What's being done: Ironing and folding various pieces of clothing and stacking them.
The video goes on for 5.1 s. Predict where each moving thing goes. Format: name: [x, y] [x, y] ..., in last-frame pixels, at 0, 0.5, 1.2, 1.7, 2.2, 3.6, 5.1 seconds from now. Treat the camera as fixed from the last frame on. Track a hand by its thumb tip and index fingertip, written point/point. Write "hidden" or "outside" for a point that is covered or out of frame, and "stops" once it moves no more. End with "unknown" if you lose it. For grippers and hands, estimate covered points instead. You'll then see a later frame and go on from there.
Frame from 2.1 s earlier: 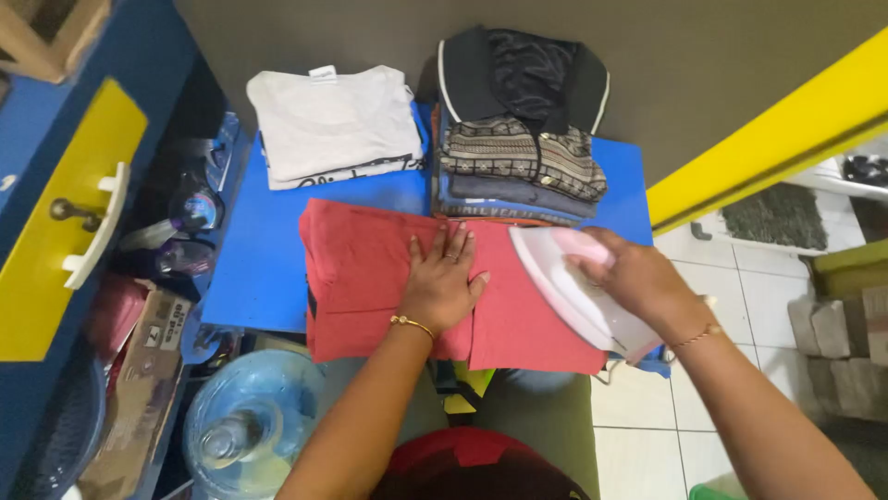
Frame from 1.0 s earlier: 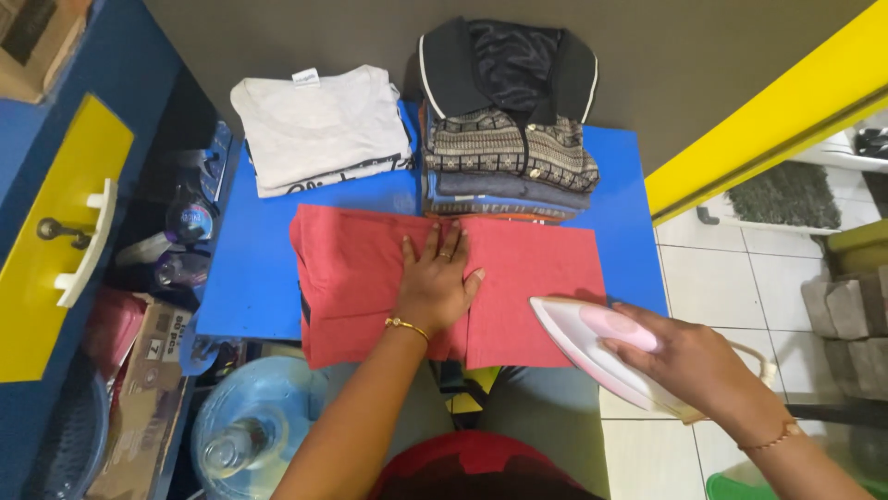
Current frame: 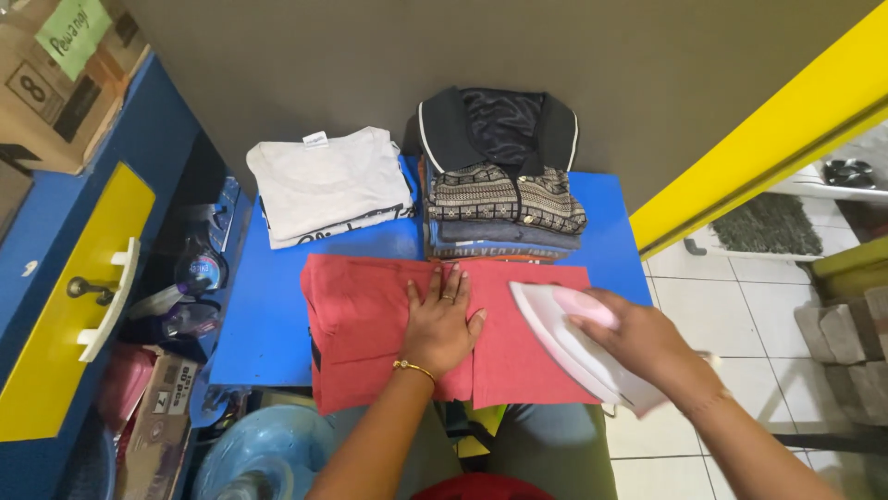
pink and white clothes iron: [588, 342] [636, 325] [604, 400] [574, 319] [662, 313] [631, 257] [631, 257]
red T-shirt: [452, 333] [452, 333] [452, 333] [452, 333] [452, 333] [452, 333] [446, 316]
left hand: [482, 314]/[465, 278] [480, 312]/[463, 275] [479, 312]/[462, 272] [480, 311]/[463, 273] [484, 314]/[464, 272] [480, 322]/[465, 279] [347, 304]/[394, 296]
right hand: [578, 323]/[581, 292] [626, 298]/[633, 274] [594, 397]/[579, 345] [554, 293]/[561, 269] [655, 275]/[667, 270] [569, 359]/[583, 331] [380, 350]/[379, 281]

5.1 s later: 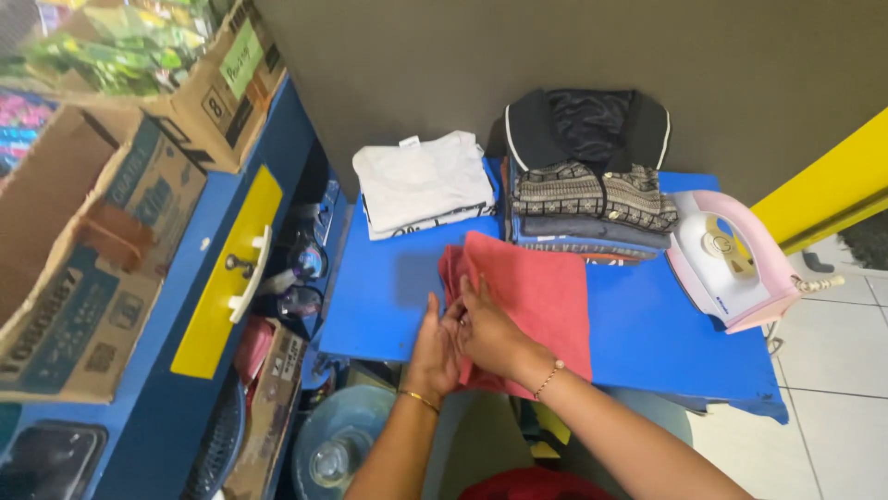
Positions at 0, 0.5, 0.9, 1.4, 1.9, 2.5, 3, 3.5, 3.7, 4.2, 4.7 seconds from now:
red T-shirt: [524, 311] [512, 321] [510, 328] [509, 328] [511, 327] [514, 330] [513, 332] [509, 331] [510, 330] [565, 319] [573, 321]
left hand: [433, 293]/[475, 290] [465, 312]/[470, 297] [458, 323]/[446, 273] [458, 288]/[460, 274] [459, 289]/[459, 274] [464, 290]/[464, 271] [463, 290]/[464, 271] [458, 288]/[455, 265] [456, 297]/[440, 269] [506, 293]/[511, 280] [512, 371]/[508, 351]
right hand: [463, 336]/[464, 273] [509, 306]/[522, 274] [489, 330]/[489, 294] [557, 293]/[547, 286] [565, 283]/[562, 268] [584, 266]/[579, 270] [581, 281]/[576, 277] [505, 335]/[512, 299] [553, 317]/[559, 277] [614, 303]/[614, 278] [611, 386]/[609, 375]

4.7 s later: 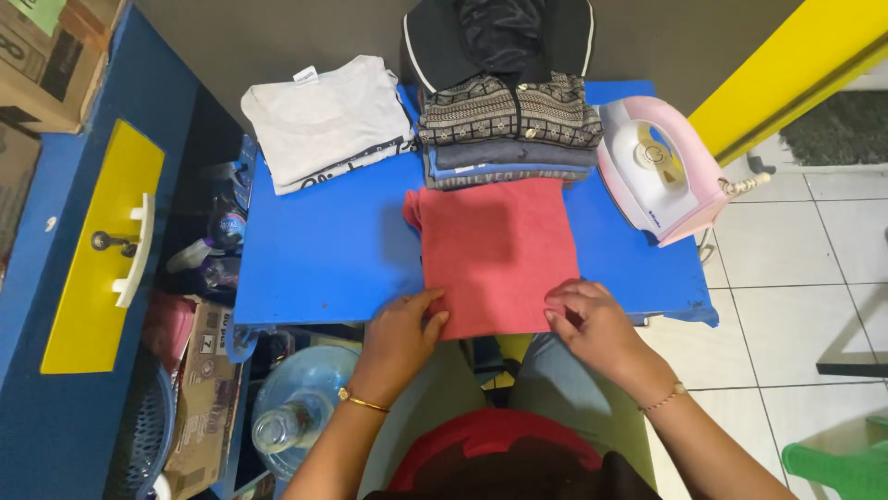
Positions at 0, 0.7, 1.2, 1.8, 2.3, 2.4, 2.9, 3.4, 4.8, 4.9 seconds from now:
pink and white clothes iron: [658, 169] [658, 169] [658, 169] [658, 169] [658, 169] [656, 172] [688, 217] [537, 234] [551, 296] [523, 305]
left hand: [444, 316]/[441, 296] [452, 330]/[452, 305] [476, 239]/[454, 206] [484, 263]/[459, 222] [487, 265]/[458, 224] [489, 266]/[457, 224] [489, 262]/[452, 219] [490, 262]/[441, 213] [465, 231]/[461, 202] [463, 227]/[459, 202]
right hand: [547, 316]/[544, 306] [559, 335]/[563, 330] [500, 246]/[515, 214] [500, 243]/[525, 204] [638, 175]/[643, 147] [663, 134]/[695, 97] [703, 199]/[723, 177] [507, 210]/[533, 194] [542, 291]/[550, 259] [508, 314]/[509, 274]

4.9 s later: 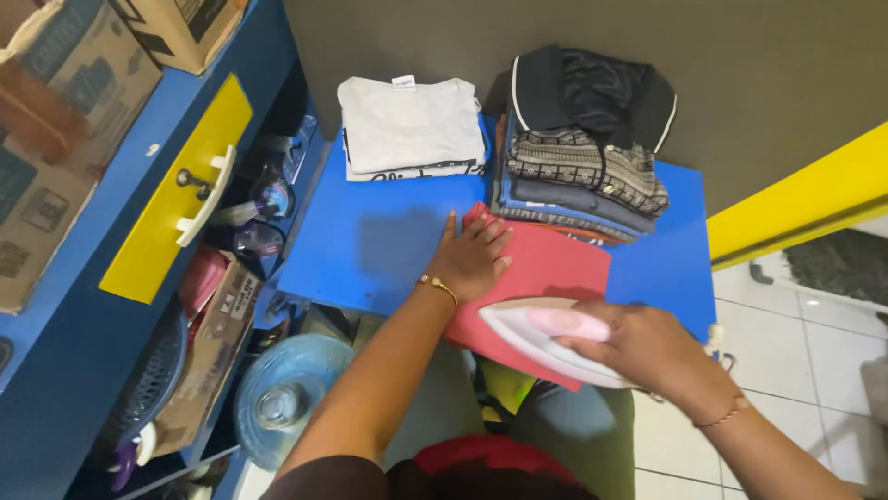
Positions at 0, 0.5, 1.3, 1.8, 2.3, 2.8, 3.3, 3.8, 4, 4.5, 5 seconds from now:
pink and white clothes iron: [572, 340] [571, 357] [621, 348] [603, 275] [720, 301] [711, 262] stops
left hand: [511, 256]/[509, 232] [507, 260]/[509, 232] [522, 278]/[514, 240] [525, 286]/[499, 246] [530, 290]/[503, 243] [531, 288]/[503, 242] [484, 292]/[470, 293] [412, 242]/[444, 221] [447, 277]/[449, 264] [489, 310]/[469, 284] [477, 234]/[467, 233]
right hand: [557, 345]/[560, 309] [569, 378]/[571, 346] [626, 344]/[637, 319] [585, 253]/[599, 241] [719, 257]/[731, 264] [630, 284]/[637, 270] [554, 303]/[554, 282] [580, 349]/[560, 349] [605, 349]/[579, 337] [530, 310]/[532, 281] [528, 312]/[531, 280]

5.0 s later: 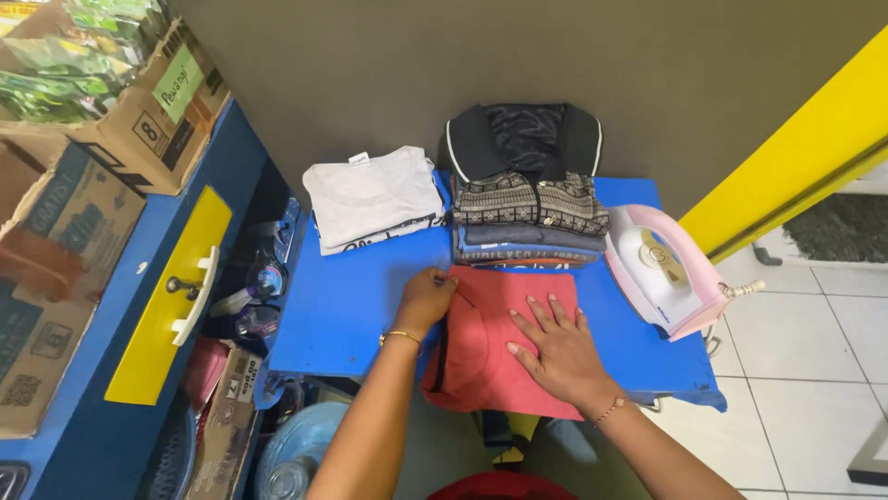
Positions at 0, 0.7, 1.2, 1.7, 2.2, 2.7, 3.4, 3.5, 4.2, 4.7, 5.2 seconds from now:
pink and white clothes iron: [665, 269] [665, 269] [665, 269] [665, 269] [665, 269] [665, 269] [665, 269] [665, 269] [665, 269] [666, 268] [680, 284]
red T-shirt: [509, 343] [514, 341] [515, 342] [515, 341] [514, 342] [517, 340] [519, 328] [518, 322] [519, 332] stops
left hand: [456, 279]/[448, 279] [458, 361]/[442, 360] [453, 354]/[442, 334] [457, 371]/[446, 329] [478, 398]/[460, 329] [461, 373]/[443, 324] [456, 308]/[458, 283] [475, 313]/[477, 284] [513, 336]/[499, 300] [517, 348]/[502, 305] [459, 261]/[449, 255]
right hand: [511, 347]/[511, 315] [509, 341]/[511, 316] [509, 338]/[512, 314] [509, 340]/[512, 314] [508, 339]/[511, 313] [523, 325]/[525, 306] [563, 302]/[561, 278] [551, 300]/[553, 278] [525, 327]/[542, 297] [648, 218]/[678, 185] [671, 233]/[689, 229]

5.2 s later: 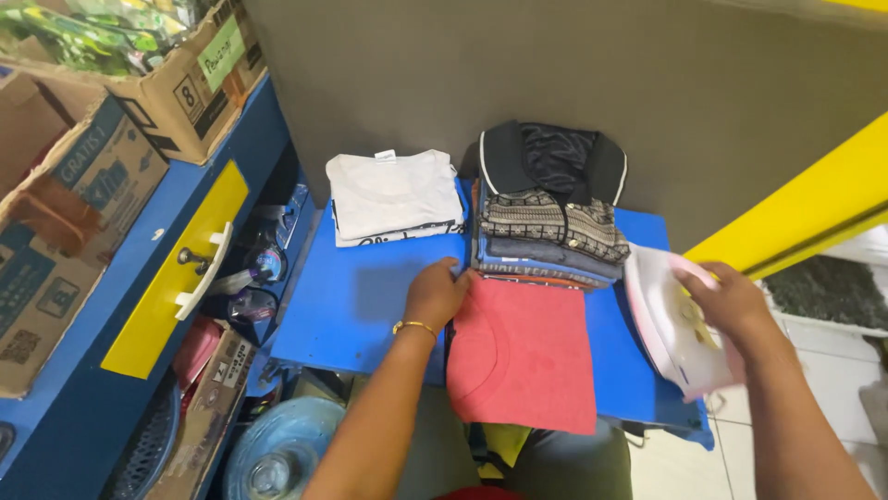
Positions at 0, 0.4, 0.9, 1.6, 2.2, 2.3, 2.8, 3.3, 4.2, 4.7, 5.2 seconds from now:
pink and white clothes iron: [683, 321] [595, 347] [602, 347] [588, 420] [583, 381] [588, 386] [614, 421] [621, 346] [673, 313] [707, 313] [707, 313]
red T-shirt: [522, 351] [521, 353] [521, 353] [518, 350] [515, 350] [514, 349] [518, 351] [518, 351] [519, 356] [533, 359] [595, 337]
left hand: [471, 271]/[459, 264] [462, 279]/[455, 276] [461, 280]/[454, 283] [497, 325]/[497, 307] [464, 421]/[457, 402] [458, 420]/[452, 400] [475, 387]/[485, 371] [520, 357]/[498, 314] [484, 334]/[455, 317] [513, 340]/[506, 322] [543, 343]/[506, 230]
right hand: [680, 271]/[694, 270] [592, 321]/[591, 291] [578, 319]/[580, 292] [583, 438]/[568, 394] [571, 370]/[560, 330] [574, 377]/[565, 337] [608, 410]/[599, 372] [605, 315]/[609, 293] [664, 258]/[681, 251] [549, 342]/[574, 280] [589, 309]/[593, 298]

